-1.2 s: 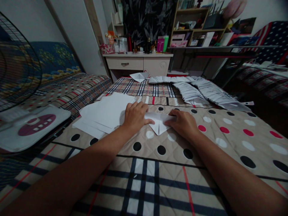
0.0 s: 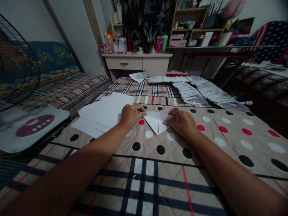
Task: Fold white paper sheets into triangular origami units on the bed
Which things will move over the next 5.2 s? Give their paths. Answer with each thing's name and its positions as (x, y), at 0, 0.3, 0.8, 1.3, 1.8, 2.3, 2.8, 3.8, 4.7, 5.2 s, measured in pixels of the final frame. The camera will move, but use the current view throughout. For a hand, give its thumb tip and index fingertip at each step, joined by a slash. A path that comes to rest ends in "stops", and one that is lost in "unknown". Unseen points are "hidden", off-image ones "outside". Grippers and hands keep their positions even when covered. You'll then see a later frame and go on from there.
folded white origami paper: (158, 122) (158, 122) (160, 108) (158, 111) (156, 114) (156, 115) (156, 116) (163, 116) (159, 120) (157, 123)
left hand: (146, 113)/(145, 112) (146, 113)/(143, 112) (157, 108)/(151, 105) unknown
right hand: (166, 122)/(168, 117) (166, 122)/(168, 117) (164, 113)/(170, 115) (169, 107)/(162, 119) (167, 108)/(162, 120) (166, 110)/(164, 119) (166, 111)/(166, 121) (171, 113)/(172, 111) (165, 123)/(167, 122) (165, 122)/(166, 116)

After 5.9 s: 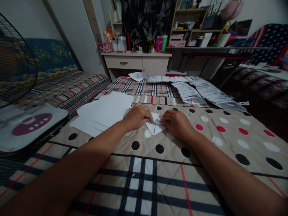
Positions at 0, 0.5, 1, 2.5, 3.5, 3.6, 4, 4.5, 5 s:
folded white origami paper: (155, 125) (155, 124) (156, 120) (157, 112) (158, 116) (158, 117) (151, 112) (153, 109) (158, 108)
left hand: (150, 120)/(152, 121) (155, 122)/(151, 122) (153, 123)/(149, 106) (148, 101)/(148, 106) (160, 115)/(156, 114) (160, 114)/(156, 114) (152, 107)/(148, 107) (144, 98)/(143, 103) (141, 108)/(147, 107)
right hand: (166, 122)/(161, 124) (161, 123)/(162, 124) (162, 125)/(164, 113) (164, 114)/(165, 111) (155, 118)/(157, 119) (155, 119)/(156, 120) (156, 122)/(156, 120) (165, 114)/(165, 114) (177, 110)/(173, 112)

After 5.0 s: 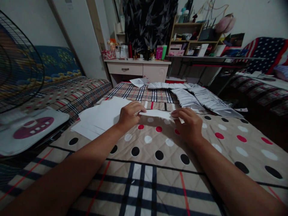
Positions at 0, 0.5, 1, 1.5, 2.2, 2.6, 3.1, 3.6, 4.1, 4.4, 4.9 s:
folded white origami paper: (158, 114) (156, 121) (157, 119) (156, 119) (155, 118) (155, 118) (155, 118) (155, 119) (155, 119) (157, 117) (153, 109)
left hand: (142, 113)/(147, 113) (142, 122)/(145, 124) (151, 122)/(152, 125) (150, 117)/(147, 120) (149, 117)/(143, 120) (149, 118)/(142, 119) (149, 119)/(141, 120) (148, 120)/(142, 119) (146, 122)/(142, 118) (147, 118)/(143, 117) (157, 112)/(153, 113)
right hand: (176, 117)/(172, 118) (173, 125)/(168, 126) (167, 122)/(167, 124) (167, 119)/(168, 121) (166, 120)/(168, 121) (165, 121)/(169, 121) (165, 121)/(169, 122) (166, 122)/(169, 121) (167, 124)/(168, 121) (167, 122)/(169, 121) (162, 117)/(162, 117)

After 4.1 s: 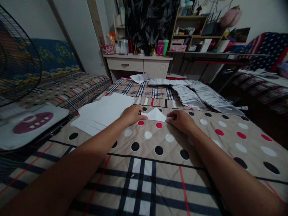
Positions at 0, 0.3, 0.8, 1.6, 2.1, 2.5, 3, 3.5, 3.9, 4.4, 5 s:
folded white origami paper: (156, 115) (157, 113) (153, 105) (169, 108) (162, 105) (156, 108) (158, 107) (153, 107) (156, 114) (156, 116) (155, 117)
left hand: (147, 118)/(142, 114) (147, 114)/(144, 113) (157, 108)/(153, 109) (163, 111)/(158, 111) (154, 104)/(152, 110) (142, 104)/(144, 108) (138, 102)/(140, 106) (158, 110)/(155, 103) (155, 106)/(154, 114) stops
right hand: (167, 120)/(169, 117) (167, 118)/(169, 118) (162, 112)/(162, 113) (162, 110)/(162, 115) (175, 107)/(174, 113) (170, 114)/(169, 120) (175, 114)/(175, 122) (169, 117)/(170, 124) (164, 113)/(163, 121) (161, 117)/(161, 122) (159, 118)/(155, 118)

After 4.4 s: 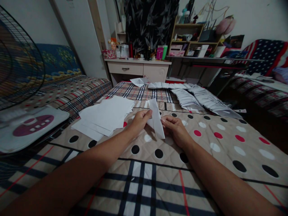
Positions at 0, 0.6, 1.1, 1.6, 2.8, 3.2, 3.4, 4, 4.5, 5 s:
folded white origami paper: (156, 119) (155, 120) (161, 127) (167, 131) (166, 122) (162, 120) (159, 117) (160, 120) (162, 121) (160, 123)
left hand: (155, 109)/(156, 117) (153, 109)/(155, 116) (160, 116)/(160, 123) (154, 125)/(170, 122) (155, 125)/(157, 127) (161, 120)/(158, 121) (160, 117)/(158, 120) (158, 120)/(158, 113) (158, 119)/(159, 118) (156, 117)/(156, 117)
right hand: (160, 120)/(161, 125) (159, 122)/(155, 122) (159, 120)/(158, 122) (162, 121)/(163, 122) (167, 118)/(169, 120) (166, 113)/(165, 116) (165, 115)/(164, 115) (162, 117)/(162, 124) (163, 115)/(163, 119) (163, 116)/(164, 123)

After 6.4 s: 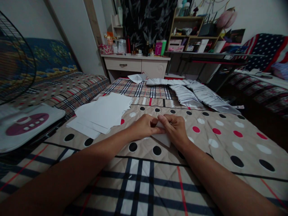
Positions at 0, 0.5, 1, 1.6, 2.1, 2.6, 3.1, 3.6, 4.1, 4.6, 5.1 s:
folded white origami paper: (162, 136) (163, 107) (163, 109) (157, 116) (159, 123) (158, 121) (157, 126) (157, 124) (161, 115) (159, 119) (158, 123)
left hand: (166, 130)/(155, 132) (160, 113)/(159, 113) (159, 115)/(156, 118) (149, 109)/(154, 108) (162, 115)/(161, 110) (160, 113)/(157, 112) (160, 115)/(160, 116) (163, 119)/(159, 113) (163, 119)/(160, 120) (159, 113)/(156, 113) (161, 116)/(157, 116)
right hand: (162, 114)/(165, 127) (168, 109)/(163, 111) (169, 113)/(165, 110) (162, 116)/(160, 115) (163, 114)/(163, 119) (164, 113)/(163, 119) (161, 116)/(164, 123) (163, 113)/(163, 121) (169, 108)/(164, 110) (165, 112)/(162, 117) (163, 113)/(162, 117)

